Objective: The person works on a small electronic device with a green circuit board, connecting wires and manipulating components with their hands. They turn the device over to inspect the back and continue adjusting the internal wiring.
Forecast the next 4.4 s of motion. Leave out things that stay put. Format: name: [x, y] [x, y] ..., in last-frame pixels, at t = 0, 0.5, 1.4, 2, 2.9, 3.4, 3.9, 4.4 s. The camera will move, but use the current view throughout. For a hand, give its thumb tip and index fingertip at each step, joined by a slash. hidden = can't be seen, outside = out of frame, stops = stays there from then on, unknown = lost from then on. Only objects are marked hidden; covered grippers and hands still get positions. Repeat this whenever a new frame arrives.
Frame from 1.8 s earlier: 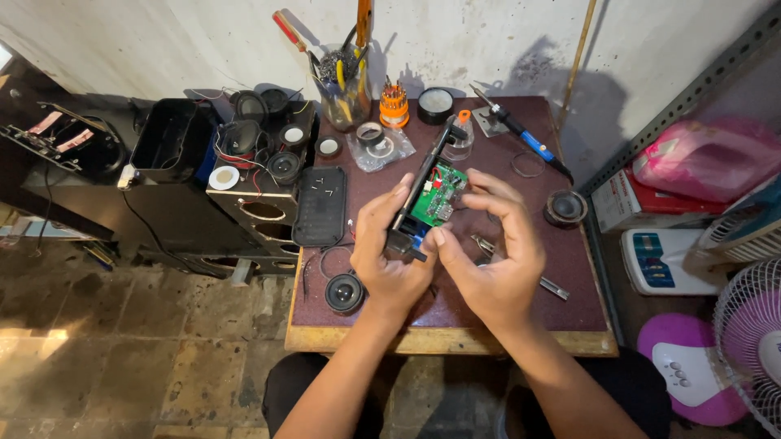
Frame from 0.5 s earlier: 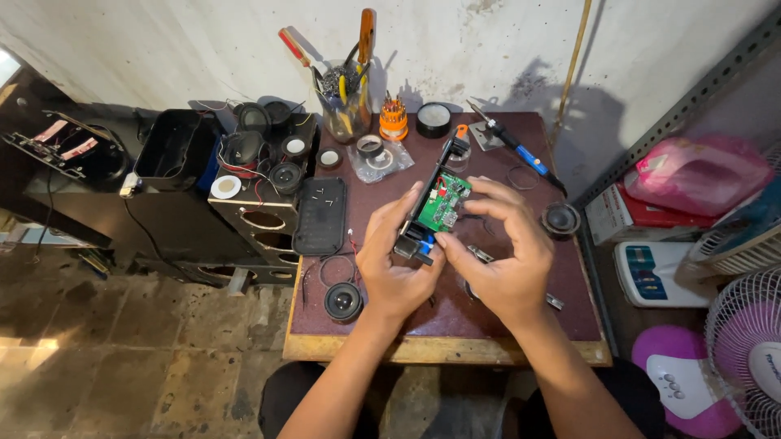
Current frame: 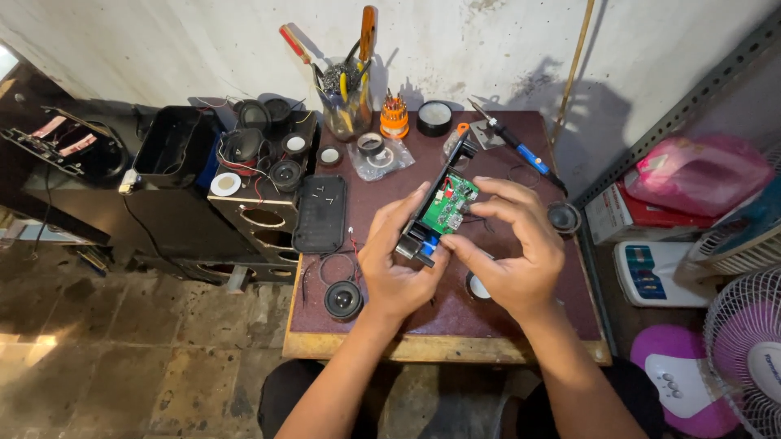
left hand: [451, 235]/[422, 195] [460, 237]/[427, 197] [459, 241]/[425, 198] [460, 239]/[425, 198] [439, 230]/[411, 190] [441, 226]/[418, 192] [421, 212]/[417, 202] [415, 207]/[416, 205]
right hand: [442, 230]/[474, 210] [445, 233]/[478, 215] [473, 216]/[478, 217] [476, 217]/[479, 214] [485, 205]/[497, 191] [474, 211]/[513, 164] [512, 198]/[503, 171] [489, 202]/[493, 175]

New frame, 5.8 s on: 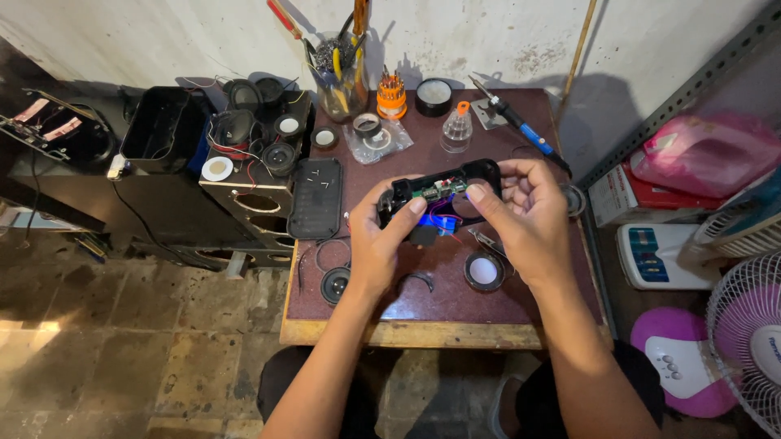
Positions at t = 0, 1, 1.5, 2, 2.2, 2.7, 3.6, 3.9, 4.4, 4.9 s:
black speaker frame with green circuit board and blue battery: [439, 199] [432, 201] [433, 196] [433, 196] [432, 194] [430, 191] [404, 183] [402, 189] [405, 191] [399, 189]
left hand: [423, 199]/[421, 180] [407, 192]/[411, 178] [402, 192]/[402, 166] [401, 190]/[399, 163] [399, 190]/[395, 163] [389, 187]/[379, 156] [349, 160]/[353, 157] [343, 153]/[355, 166] [348, 155]/[357, 167] [333, 162]/[343, 167]
right hand: [476, 185]/[499, 166] [495, 185]/[494, 177] [493, 184]/[491, 173] [493, 185]/[491, 175] [491, 185]/[490, 175] [489, 189]/[486, 171] [460, 177]/[460, 163] [452, 182]/[453, 168] [456, 181]/[454, 173] [454, 175]/[449, 166]

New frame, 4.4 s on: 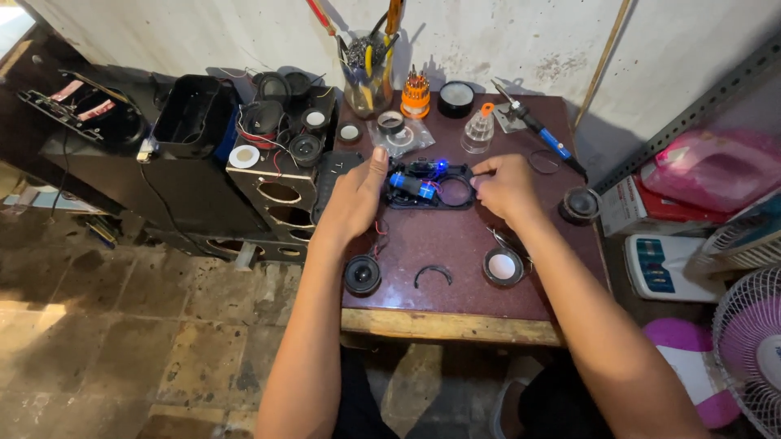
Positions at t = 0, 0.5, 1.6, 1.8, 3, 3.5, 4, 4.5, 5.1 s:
red and black speaker wire with white connector: [379, 233] [379, 233] [395, 222] [397, 219] [390, 222] [392, 223] stops
left hand: [387, 143]/[386, 159] [369, 150]/[373, 158] [406, 205]/[415, 204] [407, 206]/[417, 201] [402, 200]/[409, 195] [408, 204]/[418, 199] [410, 204]/[416, 184] [411, 211]/[421, 184] [404, 211]/[416, 188]
right hand: [475, 180]/[473, 172] [475, 173]/[471, 164] [444, 191]/[429, 178] [444, 192]/[430, 180] [446, 179]/[440, 172] [428, 186]/[423, 189] [436, 181]/[427, 176] [423, 197]/[419, 196] [423, 200]/[420, 200]

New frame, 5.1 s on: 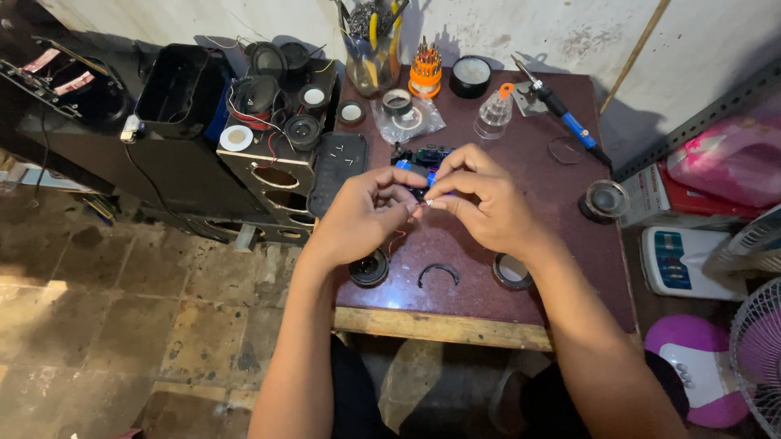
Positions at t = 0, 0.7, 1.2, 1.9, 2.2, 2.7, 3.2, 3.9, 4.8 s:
red and black speaker wire with white connector: [400, 235] [394, 238] [394, 229] [394, 230] [395, 226] stops
left hand: [410, 209]/[424, 182] [410, 198]/[419, 197] [413, 193]/[421, 195] [413, 195]/[423, 191] [407, 190]/[417, 185] [408, 181]/[417, 172] stops
right hand: [432, 197]/[428, 198] [465, 170]/[460, 160] [451, 184]/[441, 177] [444, 176]/[443, 180] [438, 178]/[437, 177] [431, 170]/[424, 169] stops

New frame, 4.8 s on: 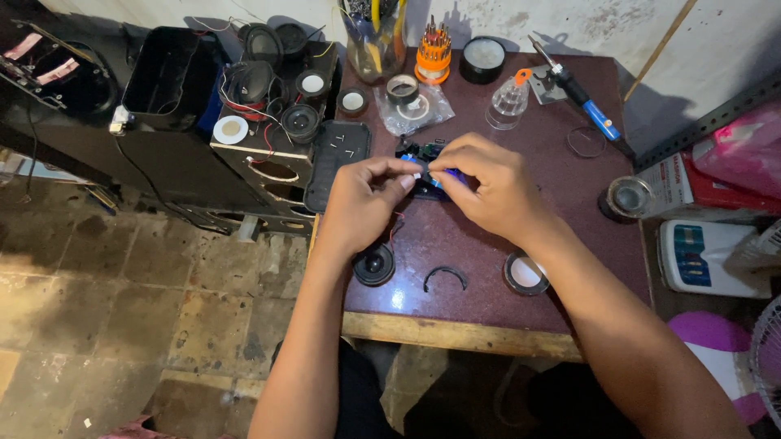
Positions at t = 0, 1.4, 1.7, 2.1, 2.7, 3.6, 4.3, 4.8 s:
red and black speaker wire with white connector: [398, 221] [404, 197] [397, 221] [394, 217] [390, 212] [407, 188] [415, 179] [415, 179]
left hand: [409, 181]/[420, 170] [423, 161]/[424, 169] [399, 161]/[399, 164] [417, 188]/[398, 205] [401, 181]/[404, 171] [419, 169]/[424, 156] [424, 174]/[431, 161] [424, 174]/[431, 160]
right hand: [434, 168]/[429, 171] [437, 163]/[434, 160] [443, 155]/[440, 152] [446, 152]/[447, 149] [442, 159]/[442, 156] [441, 167]/[442, 164] stops

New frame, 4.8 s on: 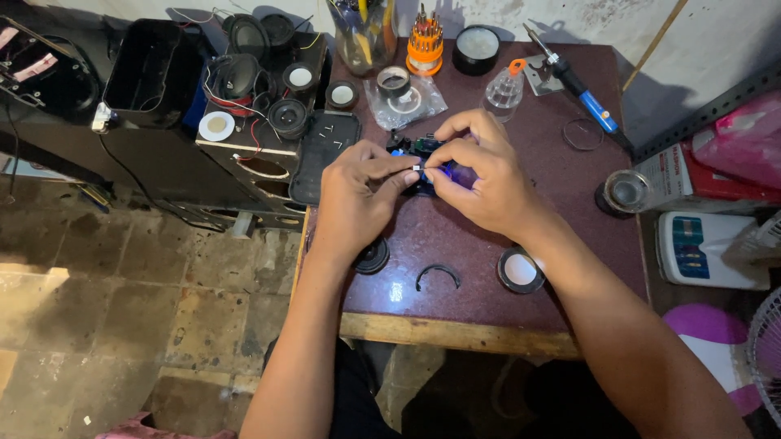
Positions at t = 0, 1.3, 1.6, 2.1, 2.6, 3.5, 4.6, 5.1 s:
left hand: [413, 171]/[420, 156] [418, 167]/[420, 155] [418, 168]/[420, 166] [415, 170]/[418, 170] [402, 164]/[402, 163] [389, 166]/[387, 162] [409, 180]/[413, 167] [408, 181]/[411, 168]

